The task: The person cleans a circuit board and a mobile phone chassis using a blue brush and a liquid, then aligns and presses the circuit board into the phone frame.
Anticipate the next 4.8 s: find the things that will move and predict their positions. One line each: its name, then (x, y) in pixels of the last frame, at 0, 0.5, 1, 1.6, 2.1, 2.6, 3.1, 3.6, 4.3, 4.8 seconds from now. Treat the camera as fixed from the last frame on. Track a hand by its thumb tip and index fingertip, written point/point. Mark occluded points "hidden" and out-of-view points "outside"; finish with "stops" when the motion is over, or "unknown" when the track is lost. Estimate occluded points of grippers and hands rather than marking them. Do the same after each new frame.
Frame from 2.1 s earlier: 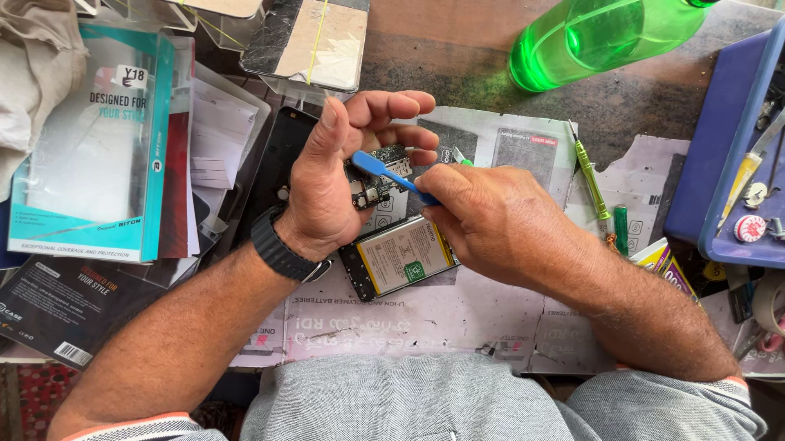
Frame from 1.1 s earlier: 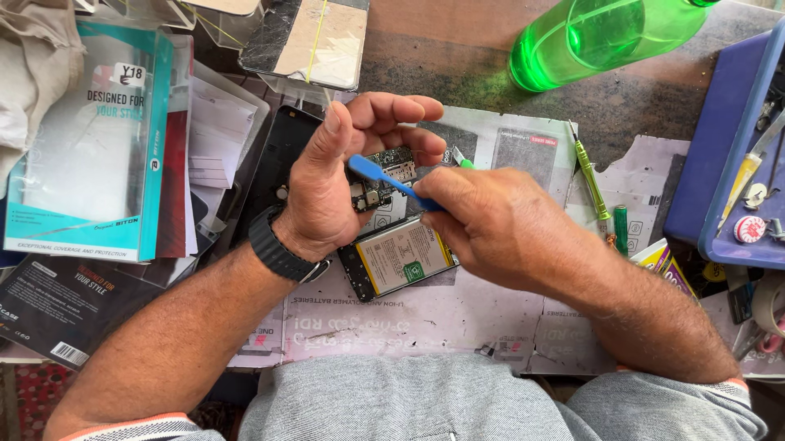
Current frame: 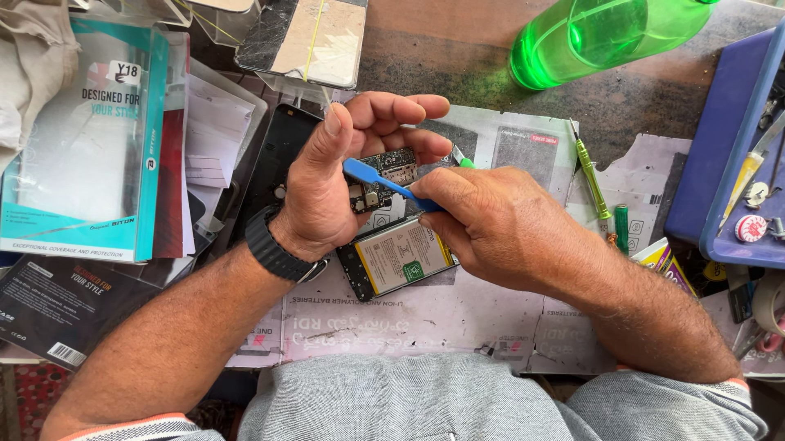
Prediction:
blue toothbrush: (410, 195) (410, 194) (410, 194) (411, 196) (430, 208) (435, 201) (428, 202) (450, 178) (463, 171) (468, 185)
left hand: (325, 114)/(415, 118) (325, 114)/(413, 126) (298, 113)/(411, 123) (278, 104)/(404, 112) (275, 107)/(404, 108) (277, 113)/(404, 109) (282, 123)/(402, 103) (285, 136)/(397, 102) (294, 130)/(395, 105) (305, 129)/(399, 110)
right hand: (425, 222)/(423, 196) (427, 220)/(425, 196) (427, 216)/(426, 198) (426, 221)/(424, 195) (458, 222)/(442, 202) (455, 214)/(447, 196) (437, 219)/(437, 195) (455, 197)/(461, 179) (468, 185)/(477, 172) (476, 203)/(484, 186)

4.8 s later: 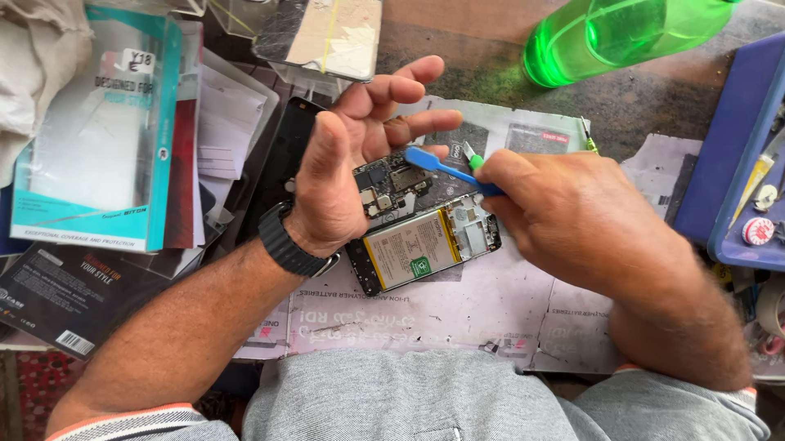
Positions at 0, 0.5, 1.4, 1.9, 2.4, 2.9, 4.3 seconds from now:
blue toothbrush: (478, 184) (474, 183) (480, 176) (466, 201) (482, 189) (478, 179) (465, 186)
left hand: (319, 124)/(411, 107) (320, 121)/(410, 105) (325, 129)/(415, 109) (329, 131)/(415, 110) (328, 131)/(413, 111) (337, 134)/(417, 110) (338, 133)/(419, 110)
right hand: (486, 202)/(495, 185) (487, 196)/(488, 189) (496, 187)/(489, 175) (491, 211)/(480, 202) (502, 200)/(489, 183) (491, 196)/(500, 184) (478, 200)/(476, 183)

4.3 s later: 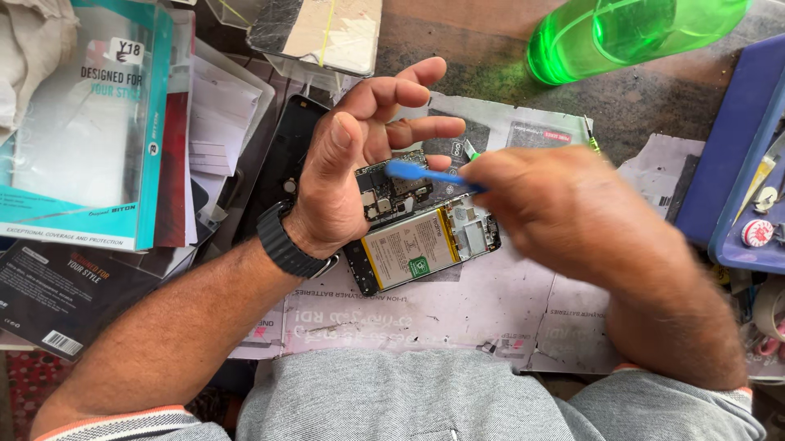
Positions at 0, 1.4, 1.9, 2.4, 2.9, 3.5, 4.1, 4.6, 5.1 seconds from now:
blue toothbrush: (466, 183) (556, 244) (538, 160) (570, 178) (570, 178) (570, 178) (570, 178) (570, 178) (575, 136)
phone circuit board: (391, 184) (363, 204) (380, 211) (392, 173) (399, 152) (397, 146) (392, 190) (434, 142) (434, 142)
left hand: (338, 127)/(419, 105) (281, 141)/(356, 102) (328, 155)/(397, 106) (340, 104)/(399, 82) (368, 61)/(426, 60) (374, 52)/(426, 60) (411, 133)/(439, 116) (454, 146)/(433, 112) (459, 129)/(446, 107)
right hand: (477, 197)/(475, 180) (549, 223)/(565, 199) (529, 160)/(550, 142) (478, 186)/(494, 183) (469, 182)/(485, 188) (462, 185)/(480, 193) (494, 160)/(505, 171) (491, 170)/(505, 163) (526, 114)/(548, 100)

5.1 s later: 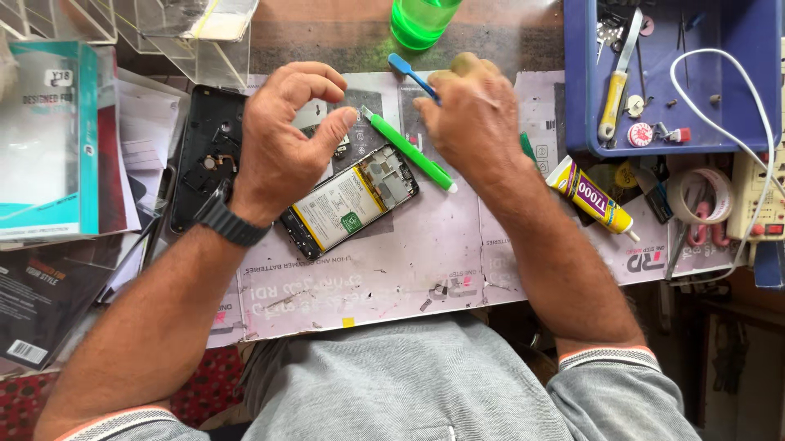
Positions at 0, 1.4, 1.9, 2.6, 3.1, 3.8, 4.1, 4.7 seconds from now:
blue toothbrush: (433, 93) (509, 71) (481, 29) (481, 24) (470, 37) (434, 93) (427, 198) (417, 224)
phone chassis with battery: (350, 202) (350, 202) (350, 202) (350, 202) (350, 202) (350, 202) (350, 202) (353, 226)
left hand: (353, 115)/(337, 101) outside outside outside outside outside (331, 122)/(314, 124) (366, 241)/(341, 207)
right hand: (418, 104)/(432, 90) (485, 36)/(470, 28) outside outside outside (434, 44)/(426, 7) (435, 168)/(411, 147) (416, 202)/(395, 191)

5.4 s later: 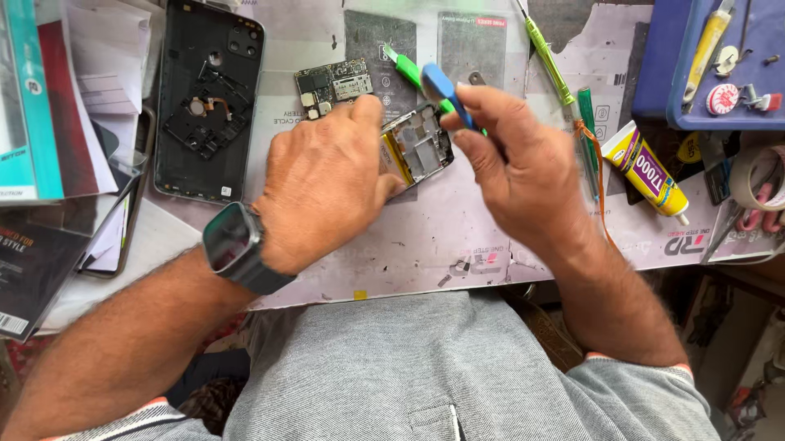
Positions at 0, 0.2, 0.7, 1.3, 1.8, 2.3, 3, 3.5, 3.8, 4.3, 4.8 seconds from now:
blue toothbrush: (466, 119) (466, 128) (481, 182) (504, 181) (461, 183) (459, 182) (433, 176) (441, 164) (471, 166) (444, 170) (445, 156)
phone chassis with battery: (380, 165) (391, 163) (393, 167) (387, 173) (374, 189) (356, 210) (352, 226) (353, 226) (359, 215) (373, 199) (362, 203)
left hand: (393, 183)/(363, 131) (394, 170)/(376, 129) (395, 149)/(399, 144) (395, 160)/(398, 138) (395, 177)/(405, 157) (394, 205)/(405, 183) (390, 216)/(401, 199) (388, 217)/(400, 197) (378, 218)/(381, 203) (361, 234)/(374, 216) (353, 241)/(372, 209)
right hand: (456, 131)/(468, 93) (455, 143)/(461, 99) (470, 162)/(465, 140) (502, 176)/(495, 146) (477, 184)/(461, 170) (496, 180)/(464, 174) (457, 165)/(434, 166) (465, 157)/(440, 154) (495, 160)/(468, 156) (480, 155)/(452, 159) (470, 152)/(479, 155)

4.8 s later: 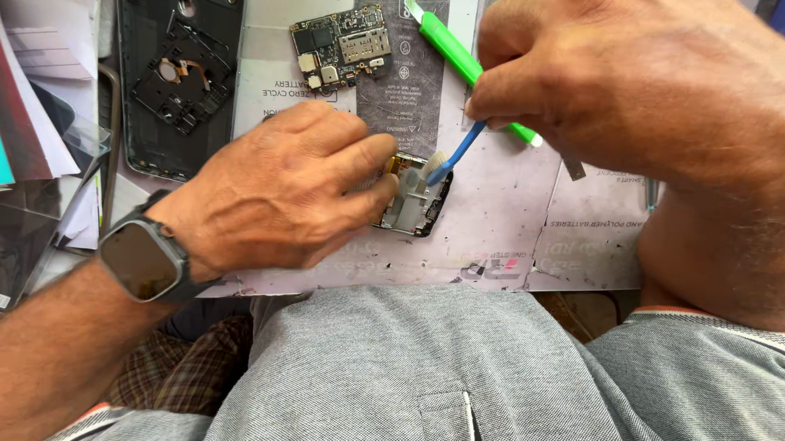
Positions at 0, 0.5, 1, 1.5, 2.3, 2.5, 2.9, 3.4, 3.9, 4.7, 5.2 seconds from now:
blue toothbrush: (480, 125) (470, 124) (479, 118) (466, 114) (483, 125) (438, 156) (443, 145) (441, 139) (473, 137) (445, 157) (434, 170)
phone chassis with battery: (378, 186) (375, 174) (392, 167) (392, 169) (386, 170) (388, 171) (389, 175) (383, 178) (380, 179) (372, 169) (372, 170)
left hand: (362, 221)/(386, 185) (369, 196)/(382, 159) (403, 159)/(398, 135) (402, 154)/(403, 137) (398, 190)/(399, 136) (389, 185)/(400, 140) (387, 179)/(406, 149) (385, 180)/(401, 147) (393, 214)/(399, 147) (389, 211)/(403, 148) (371, 179)/(396, 158)
right hand: (511, 123)/(522, 126) (500, 129)/(486, 115) (519, 129)/(495, 115) (501, 117)/(482, 107) (500, 123)/(487, 115) (476, 130)/(461, 135) (479, 130)/(457, 130) (500, 132)/(463, 129) (512, 138)/(502, 125) (488, 133)/(462, 136) (471, 143)/(447, 150)

